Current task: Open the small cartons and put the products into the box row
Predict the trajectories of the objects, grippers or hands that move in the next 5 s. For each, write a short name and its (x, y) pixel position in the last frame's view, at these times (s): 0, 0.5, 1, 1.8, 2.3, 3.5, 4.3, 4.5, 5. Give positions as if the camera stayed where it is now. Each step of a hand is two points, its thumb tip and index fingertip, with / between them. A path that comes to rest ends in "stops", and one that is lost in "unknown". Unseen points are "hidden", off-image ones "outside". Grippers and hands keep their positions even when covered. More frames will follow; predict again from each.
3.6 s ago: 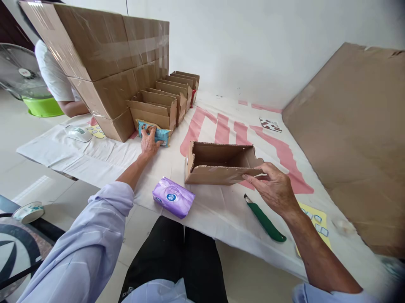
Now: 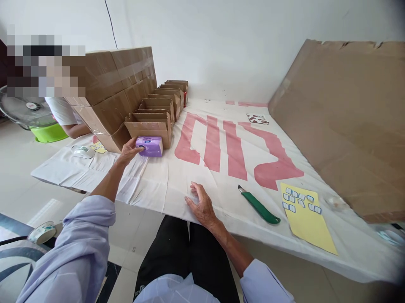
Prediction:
purple tissue pack: (149, 146) (149, 146) (152, 137) (151, 140) stops
green utility knife: (259, 206) (259, 206) (259, 206) (259, 206) (259, 206) (247, 196) stops
left hand: (147, 147)/(141, 138) (158, 151)/(148, 144) (161, 140)/(151, 134) (158, 149)/(151, 138) (152, 154)/(148, 141) (159, 229)/(164, 226) (157, 239)/(159, 235) (161, 243)/(163, 243) (161, 261)/(156, 242)
right hand: (187, 198)/(189, 184) (188, 200)/(187, 187) (188, 201)/(186, 188) (184, 201)/(183, 190) (200, 202)/(196, 193) (248, 204)/(250, 196) (168, 255)/(171, 245) (172, 266)/(173, 261) (176, 279)/(174, 277)

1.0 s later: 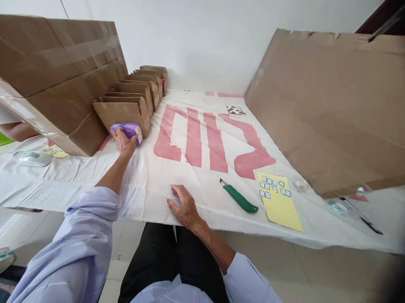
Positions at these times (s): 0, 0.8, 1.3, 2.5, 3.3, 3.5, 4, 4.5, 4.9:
green utility knife: (239, 197) (239, 197) (239, 197) (228, 187) stops
left hand: (137, 136)/(125, 130) (134, 146)/(124, 134) (128, 153)/(121, 138) (141, 234)/(147, 230) (141, 243)/(144, 239) (146, 247)/(148, 246) (147, 266)/(140, 247) outside (152, 274)/(155, 257)
right hand: (170, 200)/(168, 188) (166, 201)/(165, 190) (182, 201)/(178, 192) (230, 195)/(231, 188) (154, 257)/(157, 246) (159, 268)/(160, 262) (163, 282)/(162, 279) (190, 218)/(190, 215) (183, 204)/(183, 202)

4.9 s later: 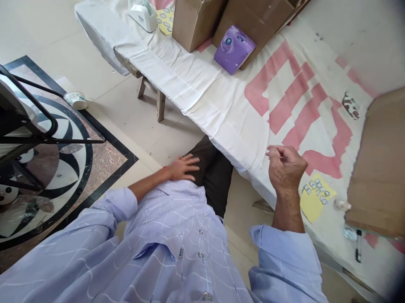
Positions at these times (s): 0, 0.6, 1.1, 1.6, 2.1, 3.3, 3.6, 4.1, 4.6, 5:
small cardboard carton: hidden hidden hidden hidden outside outside outside outside (184, 58) (207, 83)
left hand: (191, 177)/(195, 170) (191, 165)/(192, 160) (185, 183)/(181, 183) (184, 167)/(184, 167) (204, 173)/(206, 173) outside/(341, 294) (283, 213)/(283, 217) (197, 83)/(201, 80) (168, 11)/(161, 3) (187, 58)/(178, 48)
right hand: (273, 150)/(267, 150) (281, 171)/(289, 167) (279, 171)/(289, 167) (280, 170)/(286, 164) (286, 172)/(289, 166) (288, 172)/(291, 163) (288, 172)/(291, 166) (289, 171)/(291, 166) (291, 172)/(292, 166) (293, 168)/(294, 162)

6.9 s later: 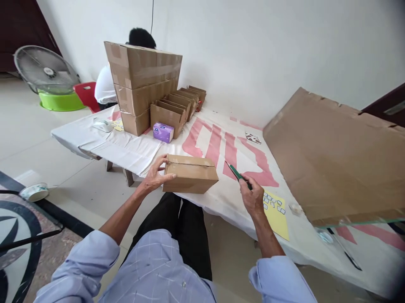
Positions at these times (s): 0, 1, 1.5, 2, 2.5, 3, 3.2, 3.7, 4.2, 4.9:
green utility knife: (239, 176) (196, 161) (198, 161) (196, 163) (197, 163) (196, 162) (196, 161) (194, 162) (194, 161) (225, 169)
small cardboard carton: (190, 174) (171, 173) (178, 173) (183, 175) (184, 175) (186, 176) (187, 176) (186, 176) (186, 177) (195, 179)
right hand: (239, 179)/(237, 175) (200, 160)/(200, 164) (201, 161)/(197, 163) (199, 163)/(196, 166) (200, 163)/(198, 167) (200, 161)/(196, 164) (200, 162)/(196, 164) (197, 162)/(194, 164) (197, 160)/(194, 164) (225, 167)/(223, 170)

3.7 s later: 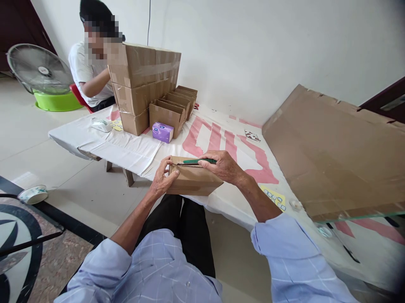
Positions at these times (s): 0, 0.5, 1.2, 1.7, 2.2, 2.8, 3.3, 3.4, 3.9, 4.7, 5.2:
green utility knife: (197, 162) (196, 161) (227, 167) (237, 182) (236, 186) (235, 192) stops
left hand: (178, 171)/(175, 166) (178, 172)/(175, 166) (176, 173)/(176, 164) (177, 172)/(177, 161) (178, 171)/(176, 162) (182, 158)/(183, 159) (184, 159)/(183, 164) (184, 159)/(183, 163) (181, 154)/(177, 156) (179, 150)/(176, 152) (179, 148)/(176, 150)
right hand: (200, 161)/(196, 164) (199, 159)/(196, 163) (227, 165)/(225, 169) (237, 184)/(235, 179) (222, 172)/(223, 163) (203, 164)/(201, 158) (203, 164)/(200, 160) (203, 164)/(200, 160) (203, 165)/(200, 158) stops

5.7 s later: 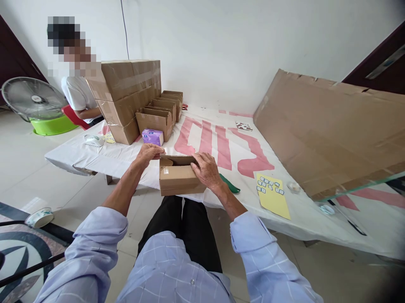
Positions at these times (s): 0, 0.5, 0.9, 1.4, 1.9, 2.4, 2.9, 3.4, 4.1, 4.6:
strip of clear tape: (165, 154) (165, 148) (183, 161) (193, 175) (231, 197) (301, 192) (297, 192) (295, 192) (292, 191) (291, 189)
left hand: (166, 150)/(162, 152) (163, 143)/(165, 144) (183, 159)/(184, 152) (198, 172)/(198, 168) (219, 198)/(217, 194) (222, 227)/(223, 226) (222, 228)/(224, 228) (221, 229)/(223, 228) (219, 231)/(221, 227) (171, 197)/(172, 193)
right hand: (192, 163)/(188, 155) (191, 163)/(188, 157) (178, 169)/(178, 160) (197, 177)/(191, 178) (235, 196)/(233, 201) (304, 193)/(295, 192) (298, 194)/(293, 195) (298, 193)/(293, 193) (288, 190)/(291, 194) (296, 190)/(296, 192)

